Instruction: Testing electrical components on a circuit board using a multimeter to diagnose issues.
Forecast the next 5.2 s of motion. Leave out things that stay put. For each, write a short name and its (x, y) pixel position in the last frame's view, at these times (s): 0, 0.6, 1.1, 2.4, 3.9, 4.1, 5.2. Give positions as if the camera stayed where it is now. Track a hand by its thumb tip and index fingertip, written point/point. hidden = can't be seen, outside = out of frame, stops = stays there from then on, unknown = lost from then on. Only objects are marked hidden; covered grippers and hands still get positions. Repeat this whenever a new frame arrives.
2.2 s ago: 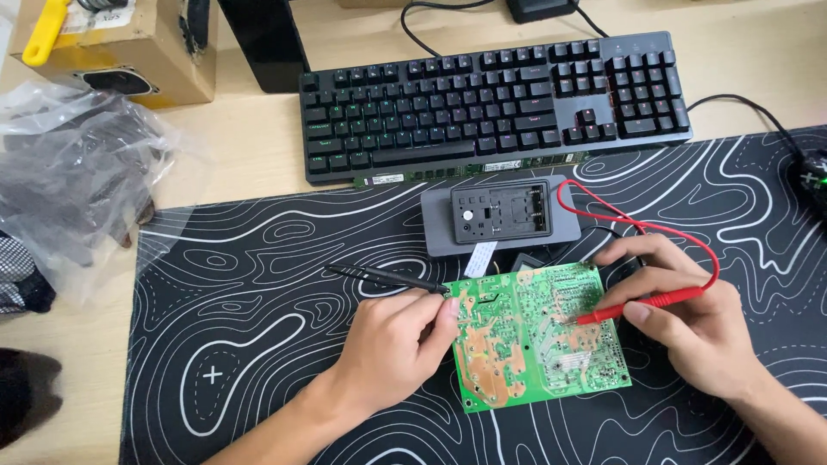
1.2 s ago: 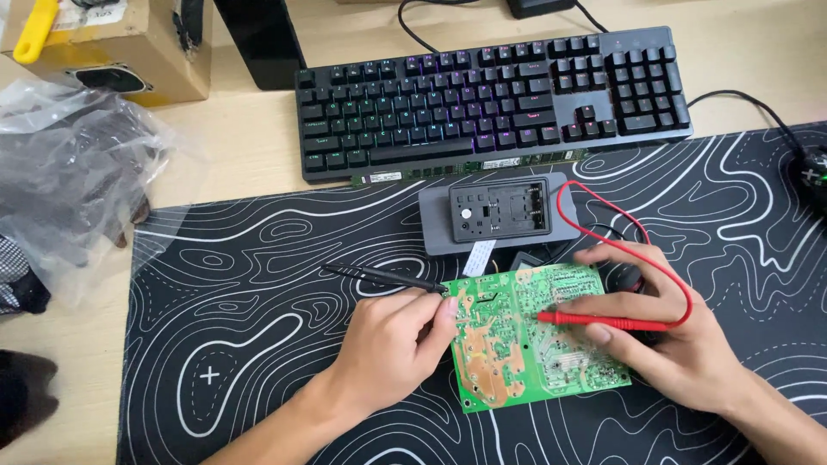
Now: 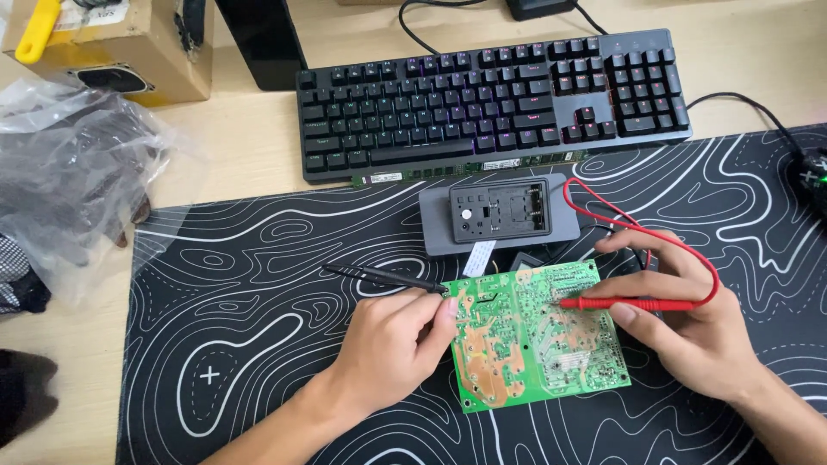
red multimeter probe: (625, 304) (647, 287) (662, 280) (620, 295) (605, 320) (607, 322) (595, 347)
right hand: (615, 302)/(587, 295) (637, 283)/(614, 285) (651, 277)/(628, 276) (613, 296)/(585, 286) (595, 325)/(568, 309) (598, 327)/(570, 312) (588, 353)/(555, 338)

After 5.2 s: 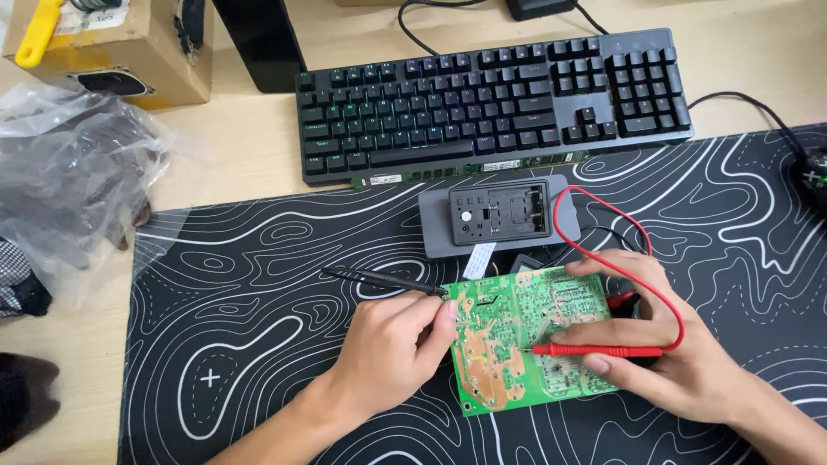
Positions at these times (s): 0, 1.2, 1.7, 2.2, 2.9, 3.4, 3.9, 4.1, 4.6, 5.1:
red multimeter probe: (596, 350) (592, 340) (597, 331) (582, 348) (576, 356) (581, 345) (592, 333) (598, 328) (604, 324) (616, 312)
right hand: (589, 356)/(555, 341) (584, 347)/(555, 327) (587, 337)/(562, 316) (573, 357)/(547, 330) (584, 368)/(534, 337) (590, 354)/(544, 328) (600, 340)/(557, 319) (605, 333)/(566, 311) (609, 327)/(569, 310) (621, 309)/(574, 300)

